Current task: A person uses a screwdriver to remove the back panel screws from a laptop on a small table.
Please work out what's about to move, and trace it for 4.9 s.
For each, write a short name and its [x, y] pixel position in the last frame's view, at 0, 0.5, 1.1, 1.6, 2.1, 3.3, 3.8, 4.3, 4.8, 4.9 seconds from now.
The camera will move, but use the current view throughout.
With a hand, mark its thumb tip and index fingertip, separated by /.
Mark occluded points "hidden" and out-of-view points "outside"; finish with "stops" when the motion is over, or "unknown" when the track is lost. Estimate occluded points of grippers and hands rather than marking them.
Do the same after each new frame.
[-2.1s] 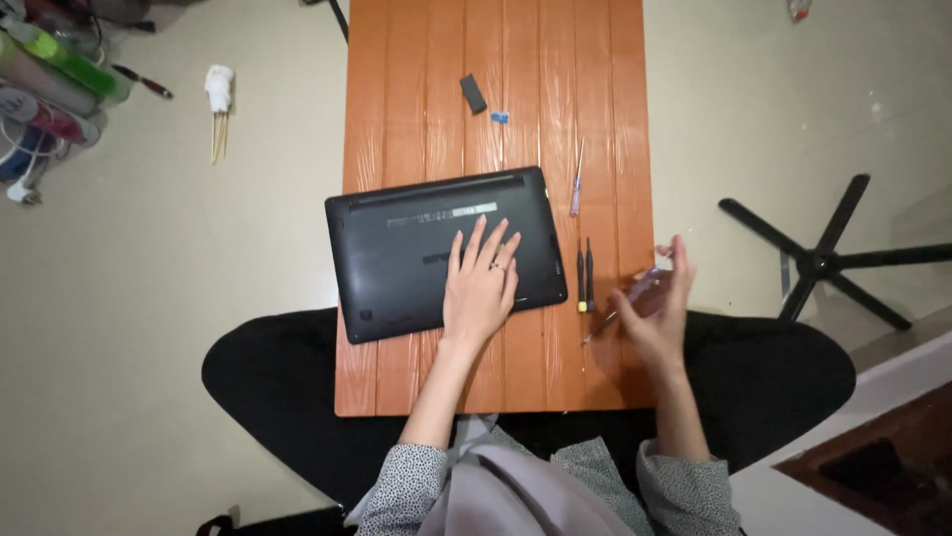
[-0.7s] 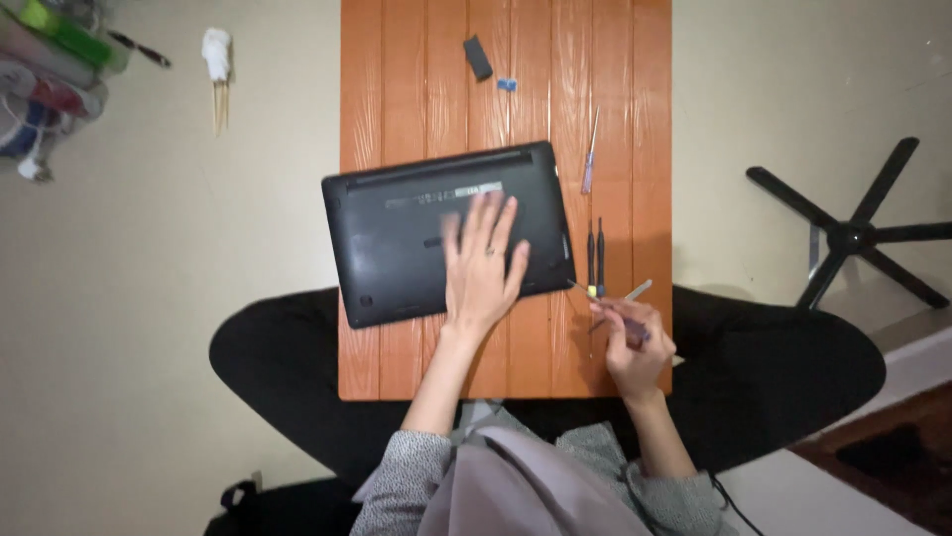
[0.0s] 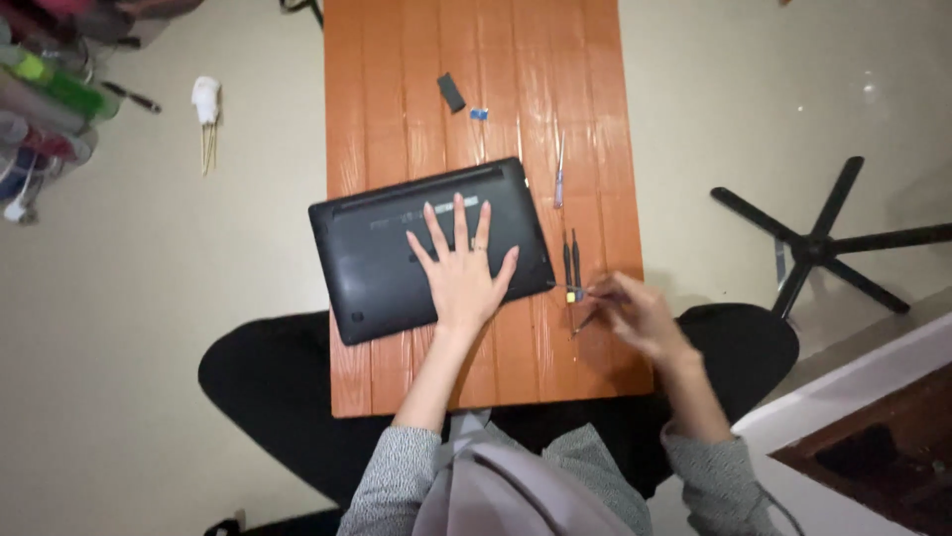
purple-handled screwdriver: [591, 292] [595, 271] [593, 258] [587, 254] [615, 271] [600, 275] [612, 244] stops
left hand: [517, 252]/[489, 204] [515, 249]/[484, 203] [508, 247]/[485, 210] [508, 252]/[480, 213] [506, 254]/[479, 217] [501, 259]/[479, 226] stops
right hand: [599, 303]/[589, 295] [590, 289]/[586, 277] [598, 287]/[590, 268] [594, 290]/[585, 268] [605, 294]/[611, 271] [590, 278]/[597, 259] [588, 282]/[601, 253] [604, 272]/[649, 235] [634, 268]/[641, 243] [633, 268]/[641, 242]

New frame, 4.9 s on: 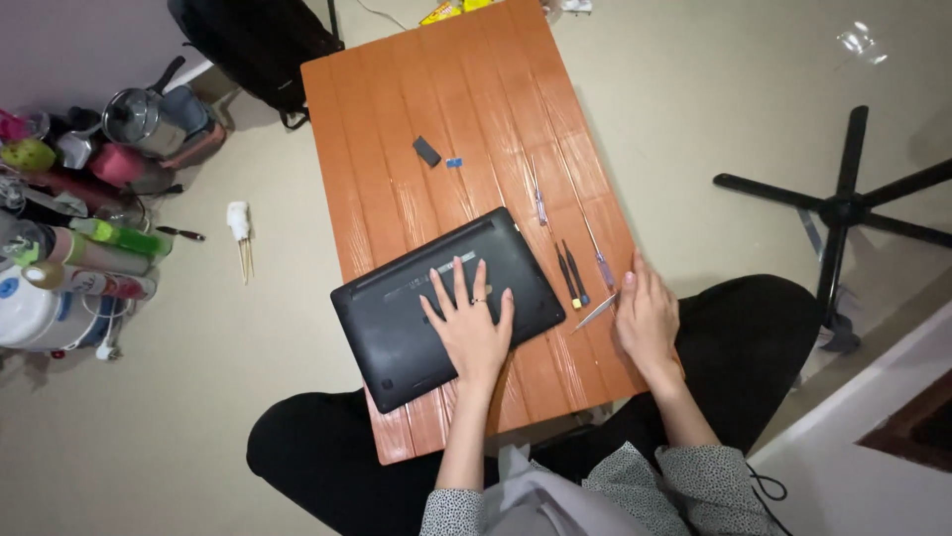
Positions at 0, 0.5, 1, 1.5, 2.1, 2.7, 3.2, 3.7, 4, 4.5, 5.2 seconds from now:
black screwdriver with blue cap: [574, 272] [574, 272] [574, 272] [574, 272] [573, 257] [602, 254] [599, 313] [596, 320] [610, 312] [601, 314] [590, 316]
left hand: [509, 294]/[483, 264] [508, 293]/[483, 263] [507, 293]/[483, 264] [514, 292]/[486, 263] [509, 281]/[483, 252] [506, 289]/[499, 266] [555, 314]/[535, 297] [548, 323]/[524, 302] [532, 338]/[527, 318] [528, 338]/[527, 318] [559, 323]/[559, 317]
right hand: [629, 277]/[633, 252] [619, 274]/[631, 249] [609, 283]/[630, 259] [612, 291]/[625, 264] [588, 299]/[587, 275] [641, 267]/[643, 258] [642, 320]/[640, 306] [572, 320]/[574, 311] [593, 309]/[592, 311] [582, 310]/[579, 310] [578, 323]/[569, 317]

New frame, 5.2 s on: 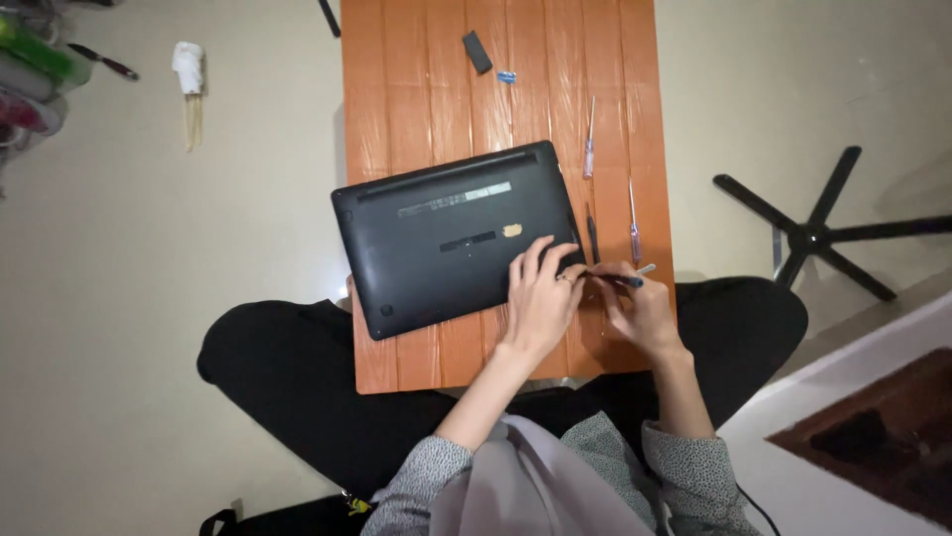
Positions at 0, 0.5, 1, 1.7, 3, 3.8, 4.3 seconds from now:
left hand: [579, 277]/[580, 270] [576, 287]/[575, 286] [574, 287]/[567, 284] [568, 282]/[560, 293] [565, 293]/[567, 280] [582, 276]/[575, 275] [557, 295]/[577, 250]
right hand: [597, 281]/[591, 273] [609, 304]/[590, 288] [593, 282]/[603, 277] [592, 291]/[590, 279] [581, 287]/[579, 280] [585, 279]/[597, 277] [588, 281]/[589, 277]

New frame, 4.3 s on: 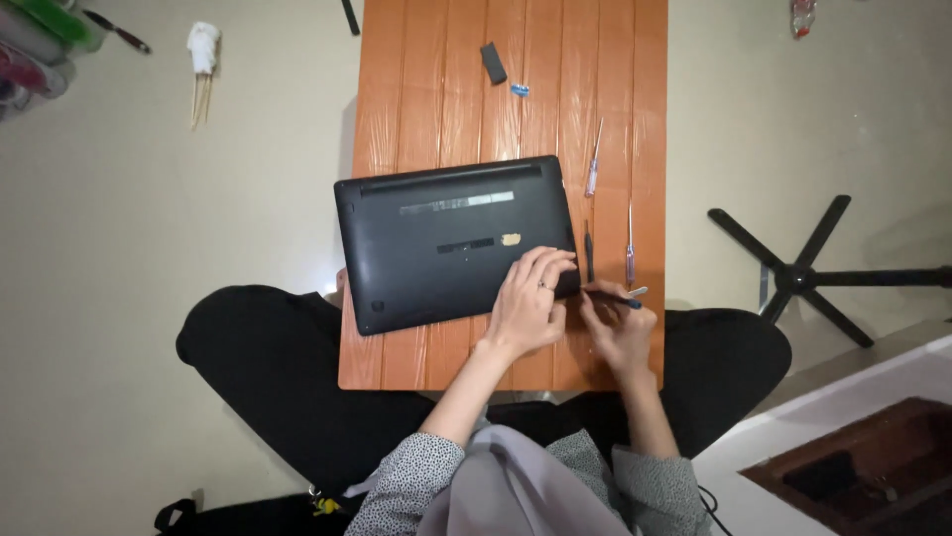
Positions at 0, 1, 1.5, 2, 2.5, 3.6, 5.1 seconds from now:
black screwdriver with blue cap: [611, 298] [602, 293] [594, 300] [592, 309] [589, 306] [588, 290] [598, 300]
left hand: [551, 310]/[573, 267] [548, 300]/[570, 272] [548, 298]/[570, 274] [550, 302]/[567, 282] [564, 298]/[569, 290] stops

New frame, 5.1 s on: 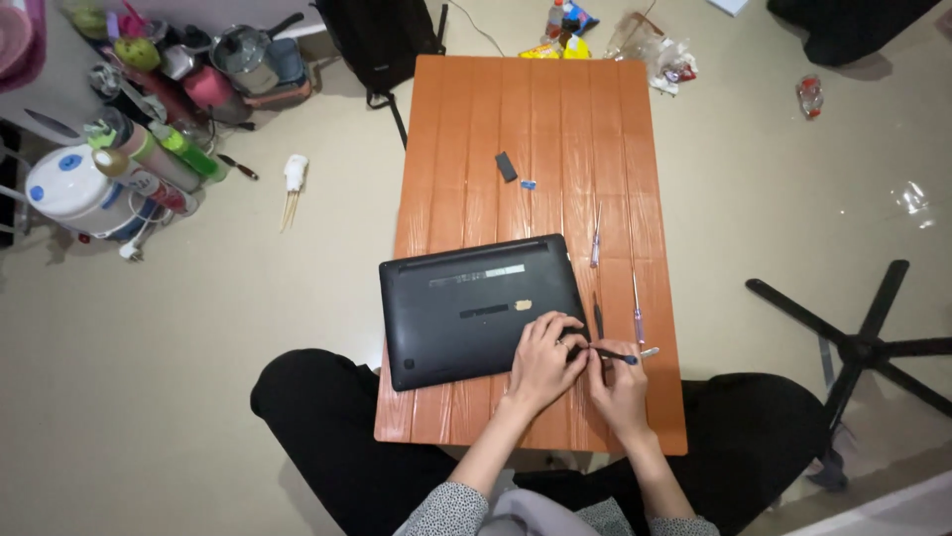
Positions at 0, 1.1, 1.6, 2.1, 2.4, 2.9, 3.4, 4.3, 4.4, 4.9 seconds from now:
black screwdriver with blue cap: [613, 354] [619, 346] [616, 351] [608, 353] [607, 351] [603, 331] [610, 351] [610, 358] [610, 354] [611, 348]

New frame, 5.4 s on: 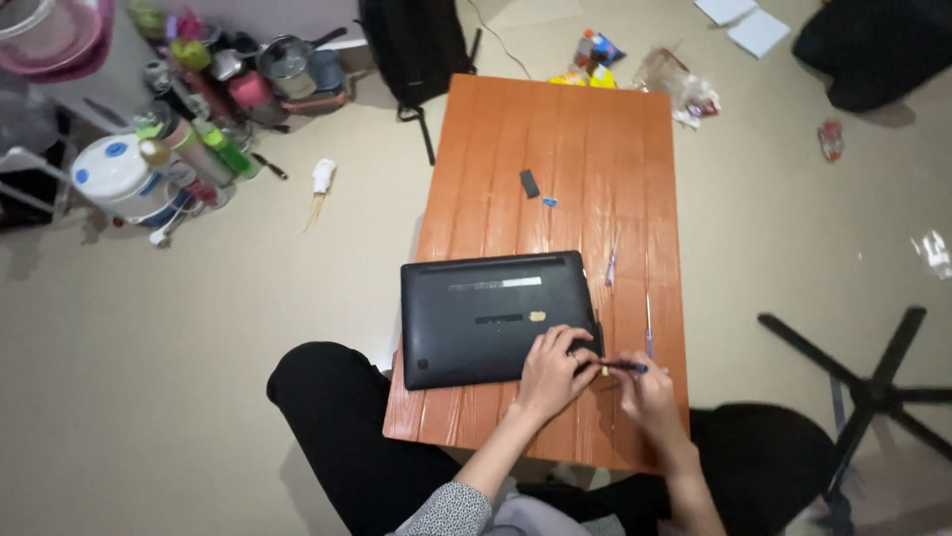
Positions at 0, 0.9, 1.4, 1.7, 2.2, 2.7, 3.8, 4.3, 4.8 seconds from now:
black screwdriver with blue cap: [623, 365] [625, 331] [606, 345] stops
black screwdriver with yellow cap: [599, 339] [599, 339] [608, 366] [626, 370] [637, 380] [635, 373] [626, 373] [617, 361] [626, 362]
left hand: [595, 364]/[589, 362] [557, 365]/[584, 347] [560, 364]/[582, 351] [568, 367]/[587, 356] [596, 373]/[597, 355] [596, 372]/[595, 354] [597, 364]/[590, 358] stops
right hand: [615, 369]/[613, 360] [627, 353]/[642, 347] [607, 390]/[615, 377] [635, 388]/[638, 379] [654, 406]/[652, 395] [654, 402]/[647, 391] [650, 403]/[643, 387] [616, 379]/[622, 368] [612, 376]/[616, 367]

